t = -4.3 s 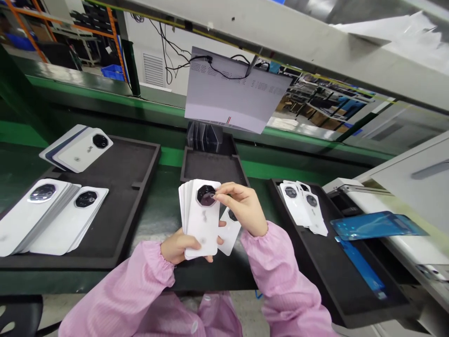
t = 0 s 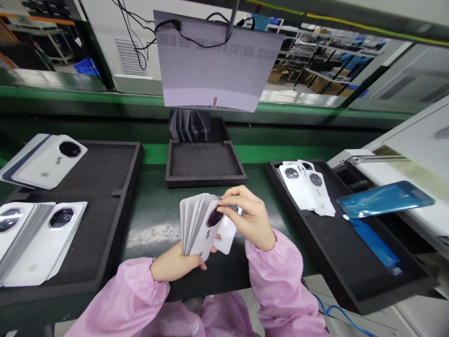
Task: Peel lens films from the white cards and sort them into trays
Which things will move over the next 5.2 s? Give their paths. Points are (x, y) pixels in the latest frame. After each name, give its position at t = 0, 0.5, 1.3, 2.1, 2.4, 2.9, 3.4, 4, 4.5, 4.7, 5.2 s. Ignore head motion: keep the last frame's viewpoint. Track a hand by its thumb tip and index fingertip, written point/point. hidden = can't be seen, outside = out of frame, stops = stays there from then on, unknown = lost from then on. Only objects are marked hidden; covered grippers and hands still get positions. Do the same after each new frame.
white phone back cover: (207, 232) (206, 234) (201, 233) stops
left hand: (207, 259)/(218, 246) (203, 263)/(216, 241) (202, 265)/(215, 239) (198, 262)/(214, 233) (198, 262)/(214, 234) (198, 260)/(214, 234) (198, 261)/(215, 234) (200, 260)/(216, 237) (199, 262)/(215, 248) (200, 262)/(218, 254) (204, 259)/(221, 250)
right hand: (220, 206)/(217, 206) (223, 212)/(218, 218) (215, 209)/(208, 204) (214, 206)/(212, 208) (210, 201)/(209, 202) (210, 202)/(210, 204) (209, 198)/(209, 201) (209, 200)/(204, 197) (210, 217)/(203, 220) (211, 223)/(206, 225) (213, 224)/(207, 225)

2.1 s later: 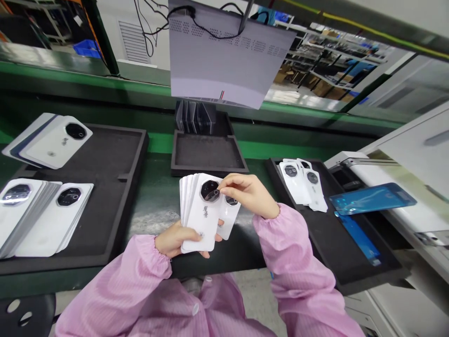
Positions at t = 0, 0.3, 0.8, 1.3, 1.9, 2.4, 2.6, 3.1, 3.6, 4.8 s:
white phone back cover: (203, 213) (204, 213) (204, 213) (204, 213) (202, 214) (203, 215) (203, 216) (205, 217) (210, 220) (212, 222)
left hand: (202, 240)/(218, 217) (203, 240)/(218, 217) (203, 239)/(217, 217) (203, 239)/(218, 217) (205, 239)/(219, 220) (204, 240)/(218, 229) (206, 239)/(221, 234) (209, 237)/(224, 231) (212, 239)/(223, 225) (214, 239)/(220, 230)
right hand: (221, 190)/(219, 191) (217, 185)/(216, 186) (218, 186)/(217, 188) (216, 183)/(215, 185) (216, 185)/(211, 182) (216, 201)/(210, 202) (217, 206)/(212, 207) (218, 207)/(212, 207) (212, 204)/(224, 175) (226, 195)/(229, 190)

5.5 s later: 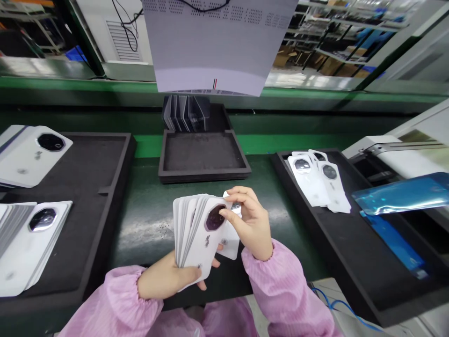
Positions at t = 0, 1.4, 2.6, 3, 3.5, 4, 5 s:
white phone back cover: (206, 242) (195, 235) (228, 226) (230, 214) stops
white phone back cover: hidden hidden (194, 235) (208, 239) (200, 238) (199, 234) (232, 209)
left hand: (207, 269)/(218, 251) (200, 271)/(209, 279) (198, 267)/(214, 241) (209, 267)/(217, 249) (204, 269)/(215, 255) (204, 267)/(209, 273) (206, 276)/(221, 251)
right hand: (222, 210)/(225, 202) (209, 255)/(204, 249) (232, 195)/(236, 186) (221, 208)/(224, 205) (214, 235)/(208, 237) (210, 252)/(204, 246) (260, 190)/(260, 184)

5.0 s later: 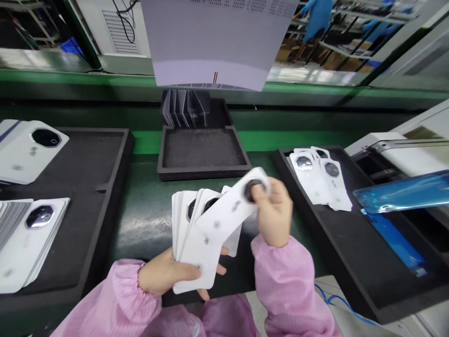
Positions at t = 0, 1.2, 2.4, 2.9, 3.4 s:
fanned stack of white phone back covers: (195, 242) (200, 232) (190, 237) (196, 237) (198, 237)
white phone back cover: (201, 251) (205, 238) (199, 231) (212, 227) (213, 228)
left hand: (205, 275)/(221, 249) (206, 265)/(215, 249) (205, 271)/(213, 278) (210, 271)/(218, 284) (210, 270)/(216, 283)
right hand: (260, 187)/(260, 181) (222, 209)/(229, 212) (211, 254)/(212, 250) (222, 251)/(221, 206) (227, 244)/(223, 208)

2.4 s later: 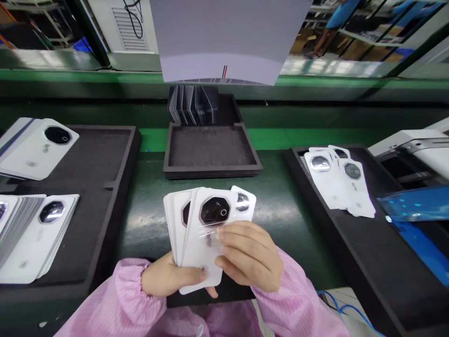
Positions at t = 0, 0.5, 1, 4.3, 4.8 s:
fanned stack of white phone back covers: (196, 239) (202, 239) (204, 239) hidden (120, 239)
white phone back cover: (206, 241) (214, 247) (216, 248) hidden (365, 210)
right hand: (218, 260)/(218, 256) (230, 260)/(230, 210) (236, 252)/(231, 211) unknown

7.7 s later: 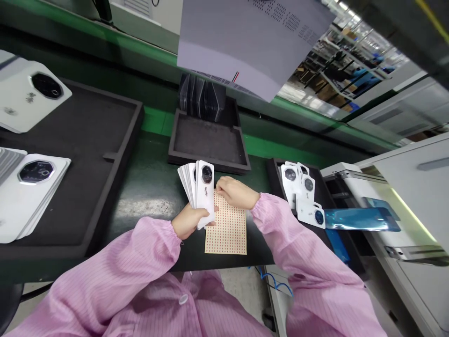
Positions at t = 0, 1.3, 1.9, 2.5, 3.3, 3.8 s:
fanned stack of white phone back covers: (199, 192) (205, 211) (204, 211) (202, 210) (202, 208) (199, 206)
left hand: (213, 215)/(215, 195) (217, 242)/(232, 236) (217, 239)/(229, 236) (217, 238)/(231, 229) (213, 235)/(226, 222) (213, 232)/(225, 229)
right hand: (219, 189)/(221, 194) (237, 176)/(234, 181) (234, 175)/(231, 176) (235, 177)/(234, 175) (248, 179)/(248, 180) (234, 173)/(233, 172)

